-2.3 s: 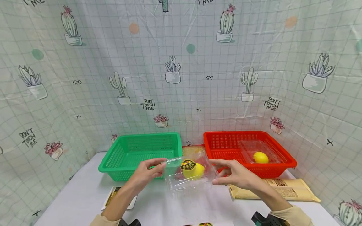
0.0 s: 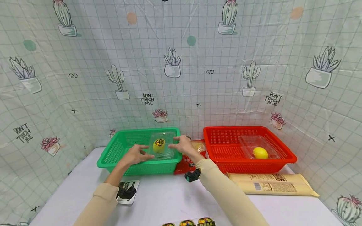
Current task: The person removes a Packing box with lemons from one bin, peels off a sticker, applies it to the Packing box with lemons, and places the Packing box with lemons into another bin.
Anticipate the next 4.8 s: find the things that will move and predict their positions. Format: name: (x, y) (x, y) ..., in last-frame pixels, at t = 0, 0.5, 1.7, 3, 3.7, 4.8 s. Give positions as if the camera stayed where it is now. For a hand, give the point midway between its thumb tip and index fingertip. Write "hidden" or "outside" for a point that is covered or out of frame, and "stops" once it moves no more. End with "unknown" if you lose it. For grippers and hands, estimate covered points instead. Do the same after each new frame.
clear plastic box with lemon: (258, 149) (258, 149) (258, 149) (250, 148) (235, 148) (239, 142)
left hand: (154, 151) (153, 154) (191, 150) (232, 152) (233, 156) (230, 140)
right hand: (172, 141) (172, 144) (222, 143) (256, 150) (242, 150) (246, 138)

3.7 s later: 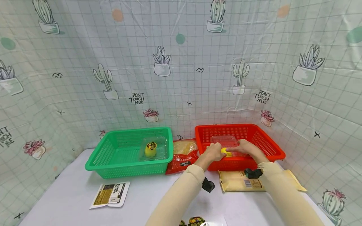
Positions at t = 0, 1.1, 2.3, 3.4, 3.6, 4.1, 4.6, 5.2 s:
clear plastic box with lemon: (225, 147) (228, 140) (219, 151) (193, 170) (190, 177) (187, 184) stops
left hand: (224, 154) (220, 138) (205, 145) (175, 163) (171, 166) (165, 169) (165, 171) (168, 170)
right hand: (233, 148) (236, 137) (228, 131) (212, 155) (210, 162) (209, 176) (208, 184) (206, 180)

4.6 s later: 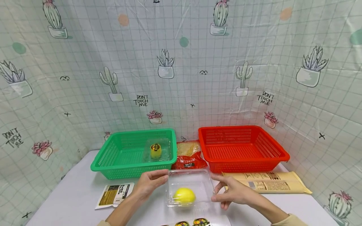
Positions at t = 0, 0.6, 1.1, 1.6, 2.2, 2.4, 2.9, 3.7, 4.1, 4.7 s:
left hand: (170, 172) (172, 171) (173, 172) (172, 173) (174, 193) (179, 202) (189, 222) (193, 222) stops
right hand: (212, 185) (210, 181) (211, 180) (214, 184) (211, 210) (208, 214) (204, 220) (200, 218) stops

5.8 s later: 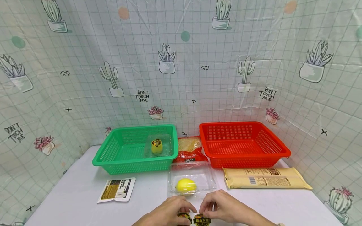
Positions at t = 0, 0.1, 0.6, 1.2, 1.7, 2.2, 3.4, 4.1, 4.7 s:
round black and yellow sticker: (202, 220) (202, 221) (202, 221) (201, 223) (201, 224) (202, 220) (202, 203) (194, 176) (191, 166)
left hand: (195, 217) (195, 217) (195, 217) (195, 218) (195, 218) (195, 215) (194, 212) (191, 173) (188, 164)
right hand: (203, 212) (204, 213) (203, 213) (203, 216) (202, 217) (204, 211) (204, 197) (196, 173) (198, 165)

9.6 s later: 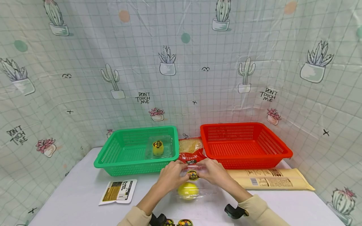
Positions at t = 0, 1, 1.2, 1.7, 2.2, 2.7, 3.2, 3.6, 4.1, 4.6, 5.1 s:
left hand: (189, 169) (190, 171) (190, 169) (190, 169) (190, 170) (191, 168) (192, 170) (184, 168) (175, 171) stops
right hand: (198, 169) (196, 171) (197, 169) (197, 169) (197, 170) (197, 169) (196, 171) (205, 167) (213, 176) (214, 183) (214, 183)

